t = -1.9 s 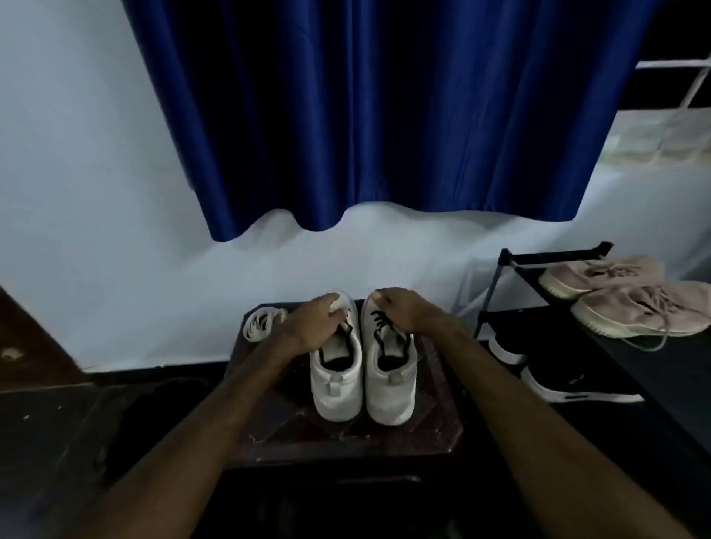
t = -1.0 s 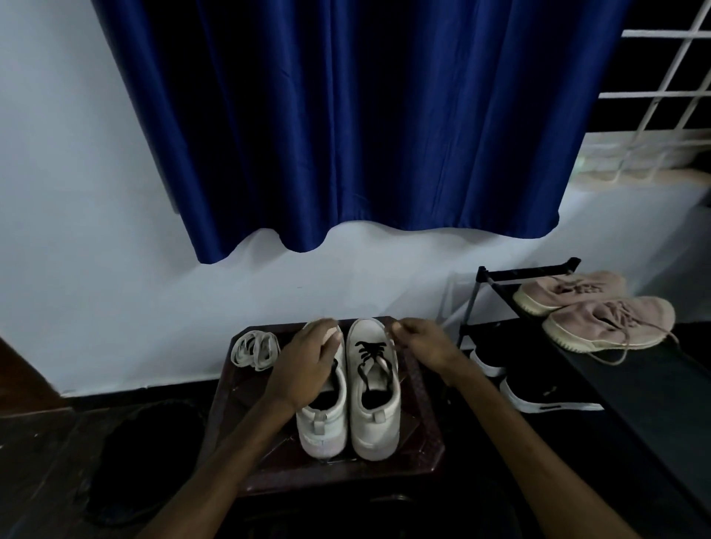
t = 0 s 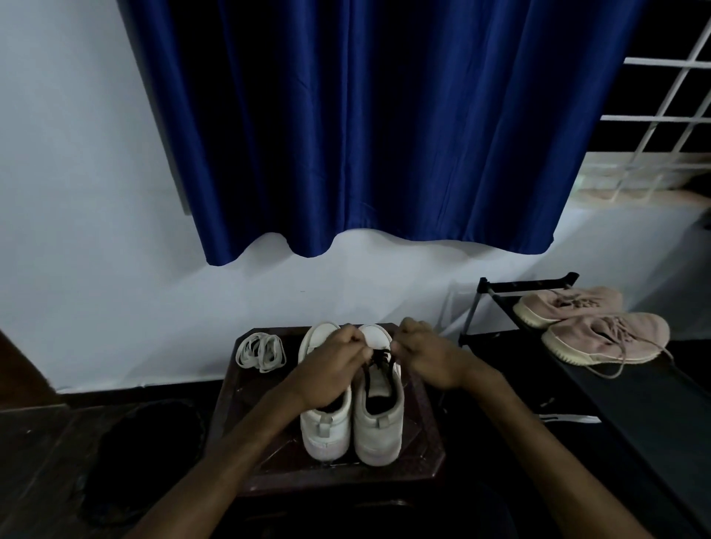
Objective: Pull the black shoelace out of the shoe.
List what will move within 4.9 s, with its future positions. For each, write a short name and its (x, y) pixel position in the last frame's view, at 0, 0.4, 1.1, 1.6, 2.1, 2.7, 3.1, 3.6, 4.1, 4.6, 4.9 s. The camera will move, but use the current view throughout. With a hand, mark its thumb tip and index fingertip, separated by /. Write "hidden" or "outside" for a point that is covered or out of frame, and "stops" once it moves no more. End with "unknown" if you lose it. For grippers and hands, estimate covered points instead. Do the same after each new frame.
black shoelace: (381, 357) (378, 339) (379, 364) (395, 361) (400, 362) (411, 366) (399, 362) (408, 365) (397, 361) (397, 362) (381, 364)
white sneaker: (378, 400) (378, 400) (378, 400) (386, 403) (392, 404) stops
left hand: (373, 350)/(367, 362) (309, 231)/(323, 260) (331, 339)/(322, 335) (387, 365)/(383, 351) (381, 373)/(381, 369) (396, 373)/(396, 361) (377, 356)/(374, 357) (396, 373)/(396, 363) (374, 353)/(372, 325) (359, 363)/(364, 346) (331, 324)/(329, 311)
right hand: (384, 347)/(396, 363) (411, 245)/(419, 272) (420, 314)/(413, 327) (412, 360)/(415, 360) (392, 380)/(408, 381) (399, 386)/(413, 388) (401, 389)/(412, 390) (399, 386)/(412, 390) (402, 387)/(412, 386) stops

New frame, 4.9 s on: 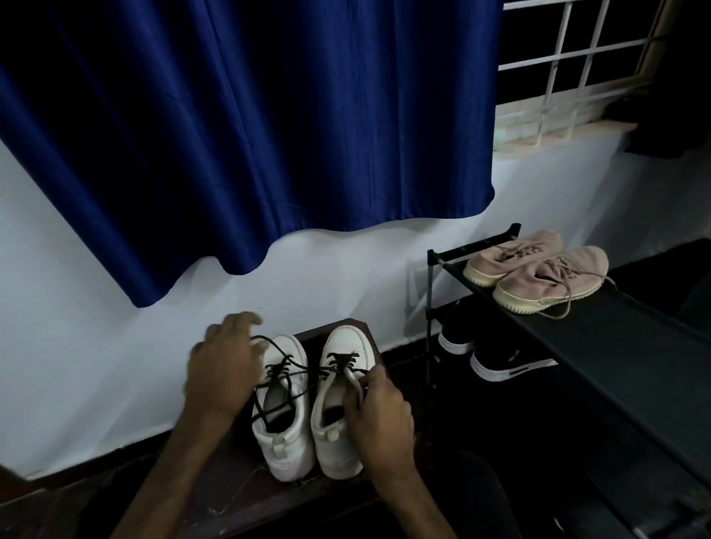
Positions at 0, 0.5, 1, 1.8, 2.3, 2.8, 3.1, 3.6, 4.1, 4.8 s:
black shoelace: (322, 367) (336, 361) (325, 367) (316, 367) (322, 369) (326, 371) (324, 371) (326, 366) (335, 360) (330, 364)
left hand: (264, 339)/(261, 326) (320, 375)/(316, 370) (291, 359)/(293, 344) (278, 367)/(278, 369) (338, 404)/(328, 359) (330, 397)/(327, 362) (338, 403)/(332, 356) (339, 403)/(327, 354) (337, 404)/(328, 354) (339, 404)/(315, 351)
right hand: (351, 386)/(361, 382) (347, 382)/(360, 374) (346, 386)/(359, 382) (342, 378)/(361, 372) (340, 385)/(330, 370) (345, 388)/(340, 374) (343, 380)/(337, 372) (334, 352)/(330, 356) (357, 344)/(346, 343) (347, 349)/(347, 353)

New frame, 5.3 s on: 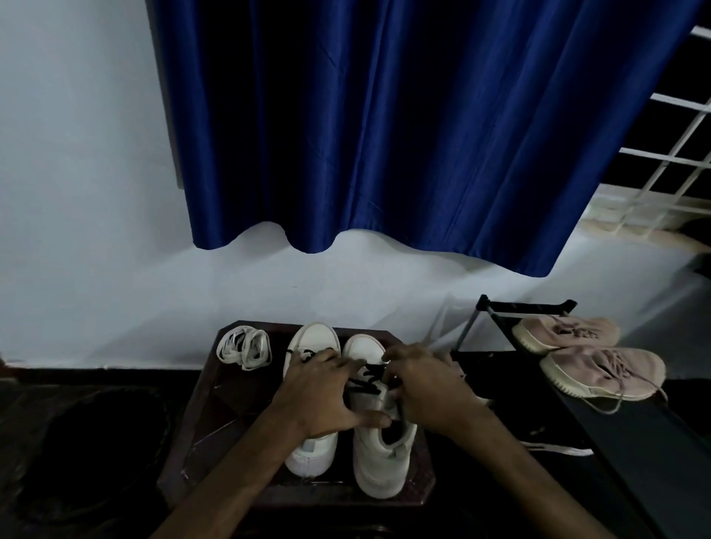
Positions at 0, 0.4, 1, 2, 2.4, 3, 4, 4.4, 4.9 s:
black shoelace: (375, 373) (400, 377) (400, 377) (386, 373) (396, 315) (389, 380) (383, 378) (382, 375) (379, 370)
left hand: (388, 421)/(366, 357) (387, 422)/(366, 356) (388, 422)/(369, 355) (383, 415)/(368, 357) (369, 408)/(374, 355) (369, 403)/(378, 367) (365, 394)/(361, 363) (364, 394)/(364, 360) (364, 396)/(376, 374)
right hand: (389, 396)/(383, 382) (443, 361)/(443, 356) (443, 357)/(446, 354) (478, 329)/(471, 331) (437, 222)/(434, 219) (415, 373)/(405, 368) (392, 396)/(395, 386) (406, 436)/(406, 432) (378, 393)/(394, 394)

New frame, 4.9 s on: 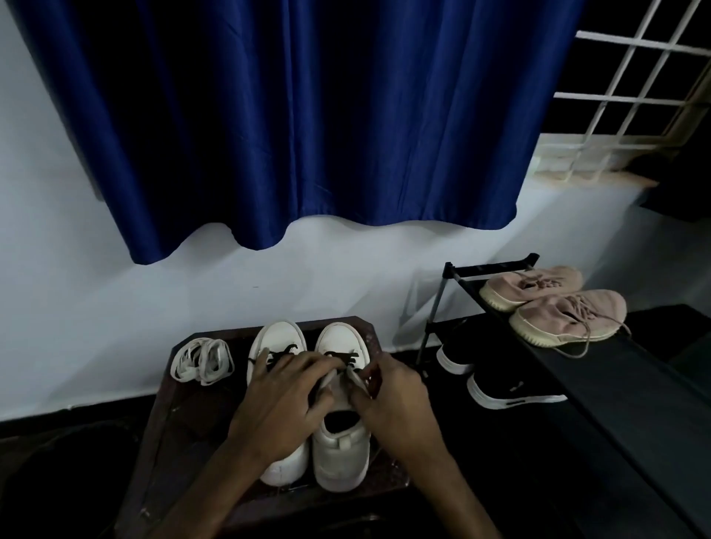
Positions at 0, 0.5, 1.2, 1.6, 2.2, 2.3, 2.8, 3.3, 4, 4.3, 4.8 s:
black shoelace: (343, 359) (353, 361) (353, 358) (341, 356) (354, 359) (352, 359) (349, 360) (339, 355) (354, 359) (316, 353) (354, 360)
left hand: (330, 390)/(341, 363) (335, 367)/(338, 368) (347, 343)/(360, 328) (303, 323)/(317, 319) (348, 355)/(339, 357) (342, 350)/(336, 343) (350, 337)/(351, 337) (310, 315)/(321, 311) (338, 349)/(341, 348) (249, 312)/(258, 302) (342, 355)/(340, 352)
right hand: (344, 383)/(361, 381) (350, 378)/(368, 389) (342, 397)/(362, 398) (346, 399)/(365, 399) (352, 381)/(365, 385) (351, 384)/(366, 389) (353, 375)/(368, 374) (345, 392)/(366, 394) (354, 375)/(368, 377) stops

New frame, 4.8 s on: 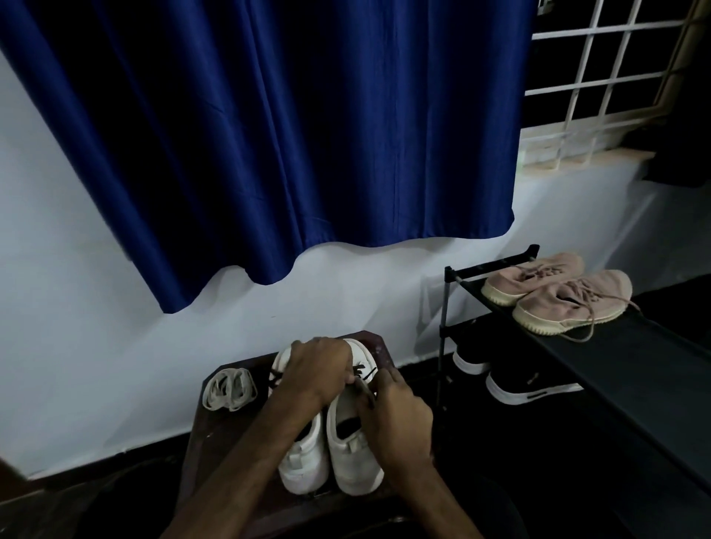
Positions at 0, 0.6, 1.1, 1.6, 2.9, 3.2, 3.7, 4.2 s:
black shoelace: (358, 371) (331, 380) (341, 381) (345, 375) (347, 374) (367, 366) (345, 374) (341, 377)
left hand: (346, 367)/(345, 365) (308, 363)/(307, 349) (361, 407)/(345, 367) (363, 409)/(344, 368) (360, 397)/(342, 372) (363, 401)/(343, 373) stops
right hand: (355, 384)/(372, 387) (357, 378)/(364, 364) (358, 387)/(351, 387) (353, 351)/(353, 354) (364, 370)/(367, 374) (389, 337)/(383, 338) (358, 378)/(357, 378) (353, 374)/(349, 373)

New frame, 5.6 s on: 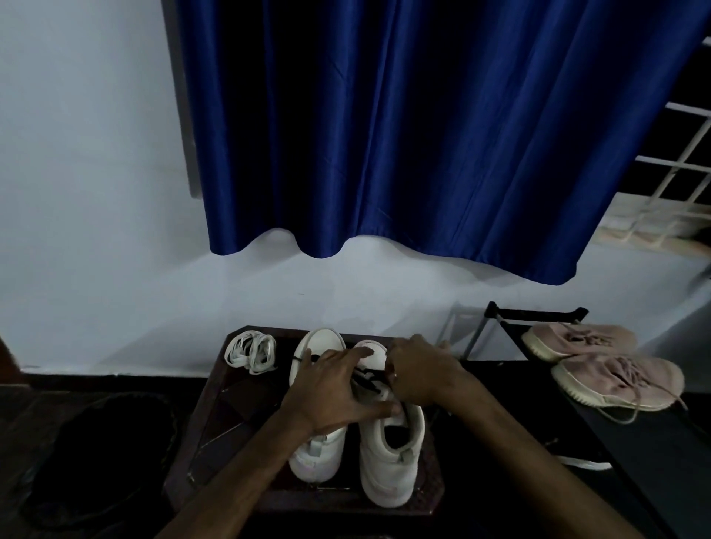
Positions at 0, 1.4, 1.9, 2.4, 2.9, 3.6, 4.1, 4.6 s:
black shoelace: (377, 377) (405, 363) (391, 290) (391, 376) (383, 375) (381, 372) (385, 374) (370, 369)
white sneaker: (389, 428) (385, 421) (376, 424) stops
left hand: (398, 408)/(375, 346) (380, 402)/(367, 365) (375, 392)/(354, 386) (349, 333)/(332, 346) (374, 393)/(356, 390) stops
right hand: (392, 384)/(394, 374) (442, 329)/(439, 337) (489, 158)/(481, 156) (435, 430)/(432, 428) (397, 379)/(387, 374) (392, 375)/(383, 368) (390, 368)/(392, 368) (378, 365)/(380, 364)

